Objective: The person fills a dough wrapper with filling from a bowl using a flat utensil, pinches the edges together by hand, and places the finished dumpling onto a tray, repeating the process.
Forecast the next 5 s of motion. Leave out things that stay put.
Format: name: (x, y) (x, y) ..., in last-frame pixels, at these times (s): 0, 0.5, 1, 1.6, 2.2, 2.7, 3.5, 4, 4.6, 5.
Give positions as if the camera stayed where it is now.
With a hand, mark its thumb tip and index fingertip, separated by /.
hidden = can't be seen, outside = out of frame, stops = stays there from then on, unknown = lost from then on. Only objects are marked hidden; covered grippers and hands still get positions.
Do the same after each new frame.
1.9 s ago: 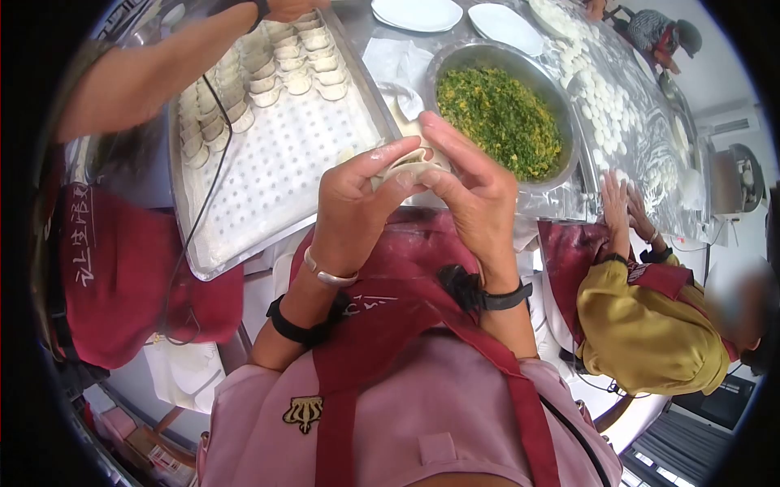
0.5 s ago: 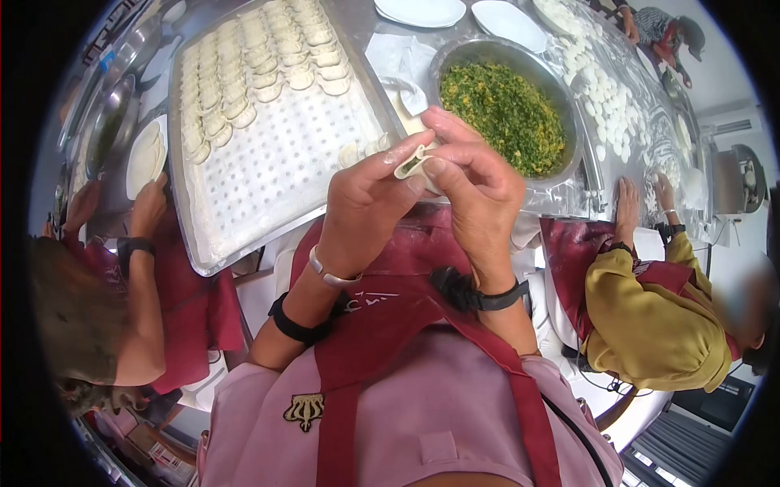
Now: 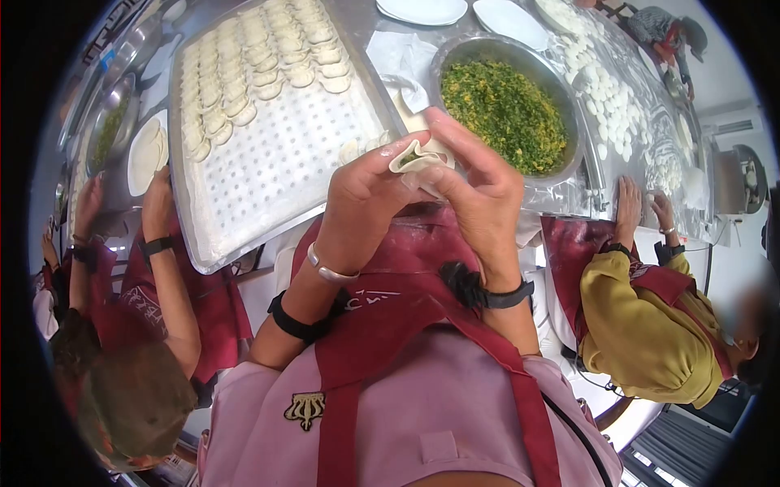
filled dumpling wrapper: (419, 162) (418, 162) (422, 175) (425, 186) (432, 185) (450, 197) (500, 187) (450, 172) (427, 171) (433, 187)
left hand: (416, 173)/(423, 137) (414, 173)/(420, 138) (418, 181)/(426, 145) (426, 195)/(434, 158) (436, 186)/(441, 150) (458, 203)/(458, 169) (501, 195)/(504, 150) (458, 181)/(454, 142) (431, 182)/(434, 144) (428, 200)/(442, 170)
right hand: (426, 170)/(431, 130) (424, 170)/(425, 143) (418, 184)/(415, 155) (418, 200)/(410, 157) (510, 212)/(514, 180) (544, 183)/(568, 172) (589, 196)/(598, 181) (453, 178)/(457, 154) (424, 183)/(424, 154) (426, 192)/(423, 168)

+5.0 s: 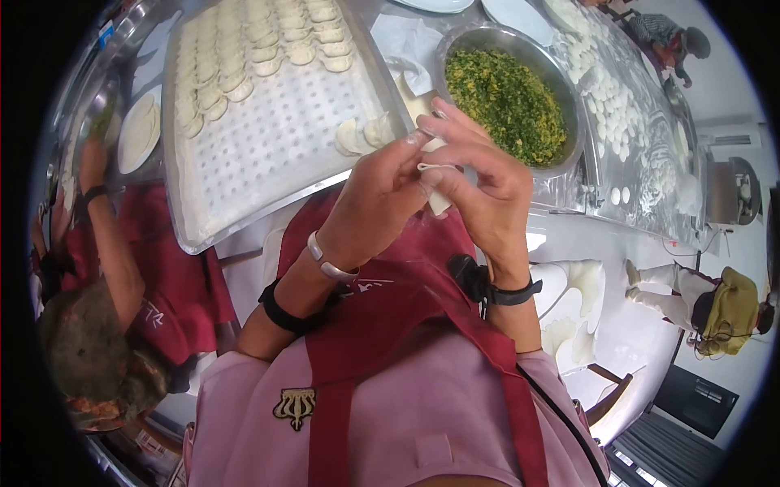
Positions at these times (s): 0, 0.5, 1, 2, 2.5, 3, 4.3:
filled dumpling wrapper: (434, 172) (425, 170) (435, 186) (425, 169) (423, 157) (419, 160) (420, 180)
left hand: (428, 186)/(444, 155) (420, 182)/(422, 137) (429, 196)/(439, 150) (433, 182)/(432, 155) (382, 140)/(428, 133) (393, 157)/(423, 126) (382, 148)/(431, 156)
right hand: (426, 177)/(424, 150) (422, 170)/(420, 153) (420, 197)/(412, 164) (410, 176)/(410, 140) (412, 167)/(420, 116) (409, 171)/(420, 110) (424, 181)/(419, 160)

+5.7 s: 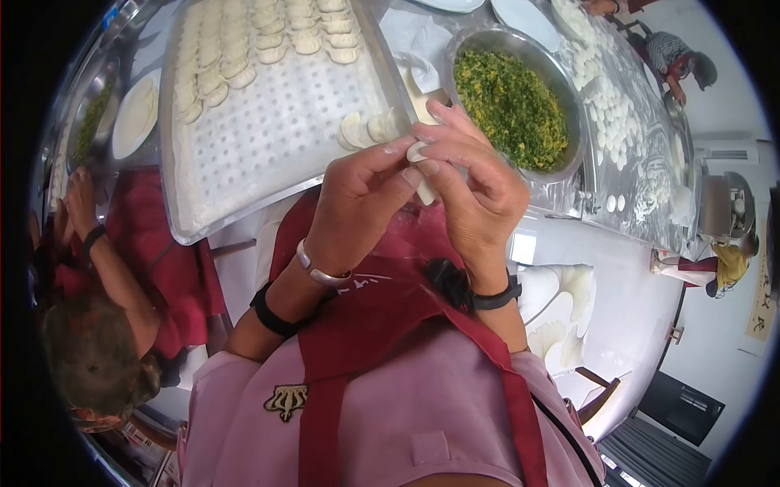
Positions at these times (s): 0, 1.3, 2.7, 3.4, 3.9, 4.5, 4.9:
filled dumpling wrapper: (422, 167) (441, 192) (488, 207) (429, 179) (401, 170) (410, 164) (411, 168)
left hand: (418, 173)/(429, 143) (430, 188)/(443, 175) (482, 201)/(492, 182) (423, 186)/(433, 171) (416, 185)/(418, 140) (397, 147)/(420, 141) (376, 142)/(424, 136)
right hand: (421, 164)/(421, 146) (460, 183)/(449, 160) (519, 217)/(533, 185) (413, 179)/(409, 151) (403, 177)/(400, 144) (402, 162)/(395, 132) (404, 165)/(399, 132)

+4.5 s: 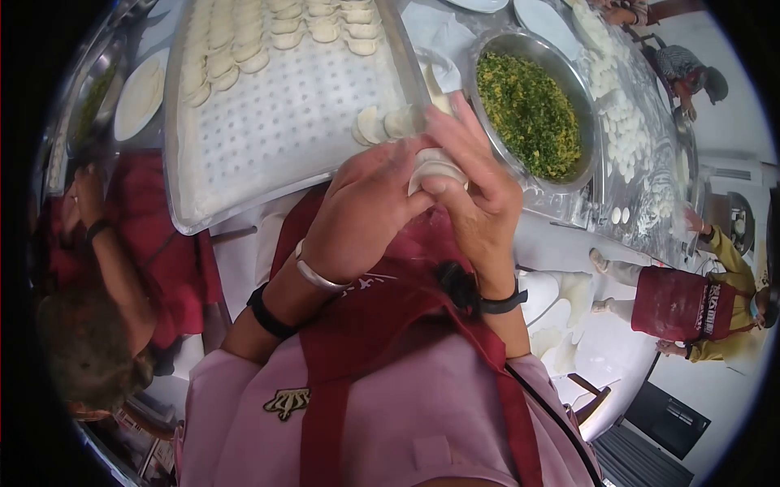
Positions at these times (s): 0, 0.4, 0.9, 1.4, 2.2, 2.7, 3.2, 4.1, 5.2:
filled dumpling wrapper: (435, 170) (436, 174) (433, 173) (315, 141) (305, 146) (323, 151) (324, 155) (352, 156) (328, 159)
left hand: (426, 152)/(445, 145) (403, 145)/(451, 141) (405, 144)/(448, 140) (307, 138)/(327, 118) (307, 148)/(307, 134) (324, 147)/(316, 140) (324, 153)/(318, 143) (338, 163)/(366, 137) (346, 163)/(360, 140)
right hand: (428, 167)/(422, 135) (430, 171)/(426, 136) (432, 169)/(439, 128) (456, 172)/(447, 170) (416, 144)/(416, 166) (402, 160)/(411, 178) (402, 159)/(410, 179) (403, 160)/(408, 176) (450, 154)/(467, 128)

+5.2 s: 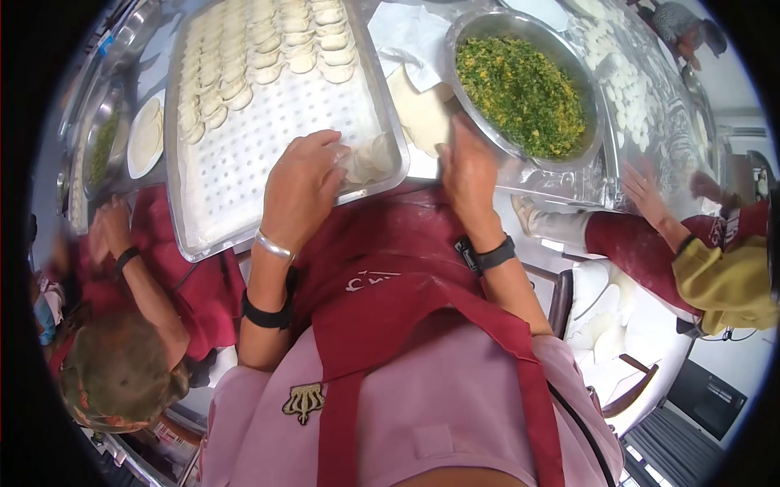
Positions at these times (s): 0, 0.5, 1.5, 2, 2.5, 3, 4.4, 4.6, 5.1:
round dough wrapper: (429, 131) (440, 156) (503, 182) (480, 179) (474, 173) (459, 155) (480, 79) (472, 73) (454, 77)
flat metal filling spatula: hidden hidden hidden (537, 159) (541, 144) (538, 106) (550, 94) (511, 98) (549, 117)
left hand: (335, 173)/(344, 149) (380, 186)/(387, 170) (450, 142)/(472, 167) (471, 158)/(486, 159) (470, 161)/(486, 156) (457, 149)/(472, 139) (458, 42)/(489, 50) (447, 36)/(481, 45) (440, 52)/(465, 58)
right hand: (443, 147)/(456, 118) (446, 161)/(455, 146) (524, 168)/(515, 153) (572, 189)/(588, 165) (548, 138)/(549, 131) (557, 106)/(549, 107) (581, 110)/(568, 102) (527, 138)/(530, 122) (580, 119)/(572, 118)

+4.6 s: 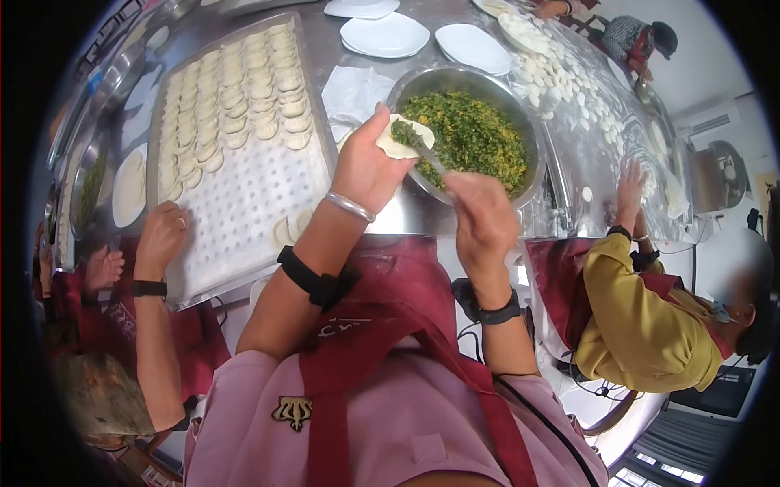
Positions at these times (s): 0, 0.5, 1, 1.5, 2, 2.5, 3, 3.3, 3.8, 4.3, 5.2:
round dough wrapper: (405, 136) (389, 142) (381, 143) (401, 144) (402, 153) (414, 176) (413, 180) (413, 184) (423, 188) (420, 195) (419, 175)
flat metal filling spatula: (430, 158) (482, 165) (472, 154) (459, 156) (471, 163) (462, 180) (495, 177) (511, 192) (515, 196) (520, 202) (520, 202)
left hand: (380, 105)/(413, 108) (375, 121)/(399, 123) (357, 120)/(380, 119) (375, 114)/(407, 117) (373, 124)/(411, 127) (387, 141)/(424, 149) (402, 156)/(426, 160) (391, 153)/(422, 159) (401, 163)/(431, 164) (413, 214)/(435, 190) (413, 177)/(420, 155)
right hand: (454, 189)/(453, 175) (513, 161)/(506, 161) (502, 154)/(495, 153) (485, 173)/(481, 161) (514, 182)/(508, 172) (503, 175)/(495, 173) (538, 180)/(531, 179) (535, 187)/(532, 191) (463, 222)/(469, 200) (432, 210)/(436, 201) (441, 181)/(449, 156)

